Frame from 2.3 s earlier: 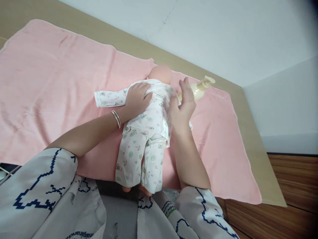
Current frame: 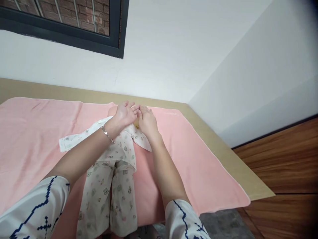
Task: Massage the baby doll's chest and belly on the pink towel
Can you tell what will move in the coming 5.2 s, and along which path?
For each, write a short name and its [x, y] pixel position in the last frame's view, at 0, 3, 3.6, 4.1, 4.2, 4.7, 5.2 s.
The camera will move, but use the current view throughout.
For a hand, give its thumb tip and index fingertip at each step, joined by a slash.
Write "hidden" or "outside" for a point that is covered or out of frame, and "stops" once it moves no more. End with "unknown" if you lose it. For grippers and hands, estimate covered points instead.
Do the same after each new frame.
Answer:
left hand: [129, 102]/[135, 103] outside/[144, 184] unknown

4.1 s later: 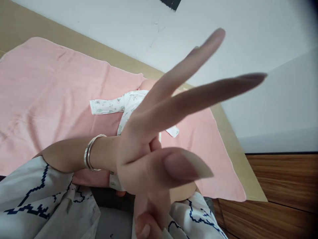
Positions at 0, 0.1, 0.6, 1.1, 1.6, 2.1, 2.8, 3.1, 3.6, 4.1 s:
baby doll in white patterned pajamas: [130, 113] [130, 113] [130, 113] [137, 129] [138, 131] [137, 129] [134, 129] [135, 131] stops

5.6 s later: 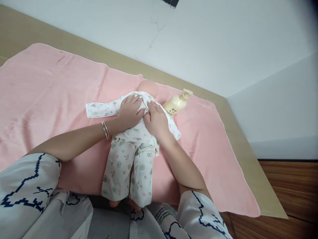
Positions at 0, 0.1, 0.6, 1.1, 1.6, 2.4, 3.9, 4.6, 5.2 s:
left hand: [142, 109]/[143, 101] [142, 109]/[143, 101] [142, 109]/[143, 100] [144, 114]/[145, 107] [143, 113]/[142, 106] [141, 111]/[142, 103] [140, 110]/[141, 98] [176, 77]/[176, 83] [176, 78]/[177, 85]
right hand: [148, 113]/[147, 103] [148, 112]/[147, 100] [148, 112]/[149, 102] [149, 112]/[147, 102] [146, 112]/[146, 103] [149, 111]/[147, 101] [194, 93]/[202, 77] [191, 95]/[195, 79] [194, 98]/[199, 80]

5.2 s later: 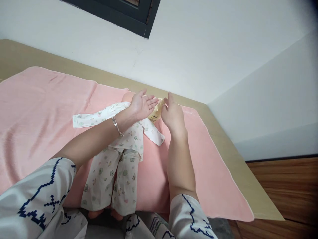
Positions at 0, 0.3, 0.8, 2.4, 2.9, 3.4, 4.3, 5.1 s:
left hand: [147, 90]/[153, 96] [132, 101]/[141, 107] [125, 96]/[145, 102] unknown
right hand: [165, 105]/[168, 91] [163, 105]/[167, 95] [118, 130]/[122, 103] [109, 165]/[108, 134] [92, 189]/[78, 158] [93, 166]/[92, 139] [126, 118]/[130, 110] [125, 120]/[125, 114]

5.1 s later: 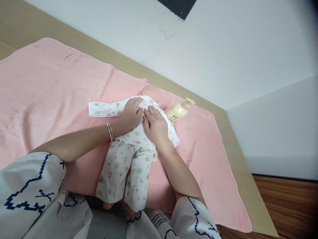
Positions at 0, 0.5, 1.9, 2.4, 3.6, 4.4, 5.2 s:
left hand: [139, 109]/[143, 101] [141, 113]/[144, 106] [142, 114]/[145, 112] [142, 113]/[144, 103] [142, 115]/[144, 105] [144, 116]/[148, 113] [143, 116]/[147, 111]
right hand: [145, 116]/[144, 109] [146, 117]/[150, 109] [147, 112]/[155, 104] [146, 118]/[149, 108] [146, 120]/[146, 110] [150, 112]/[149, 105] [150, 112]/[146, 109]

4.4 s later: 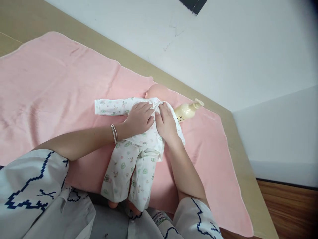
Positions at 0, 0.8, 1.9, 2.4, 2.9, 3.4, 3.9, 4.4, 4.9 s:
left hand: [151, 116]/[154, 112] [150, 115]/[154, 110] [148, 114]/[150, 105] [147, 114]/[150, 105] [146, 114]/[150, 106] [145, 113]/[152, 108] [183, 88]/[194, 96] [182, 84]/[194, 96] [164, 87]/[183, 100]
right hand: [157, 112]/[156, 104] [157, 112]/[153, 108] [156, 115]/[158, 100] [153, 116]/[151, 106] [151, 118]/[157, 108] [150, 119]/[154, 108] [191, 109]/[197, 98] [205, 107]/[195, 105] [204, 106]/[193, 107]

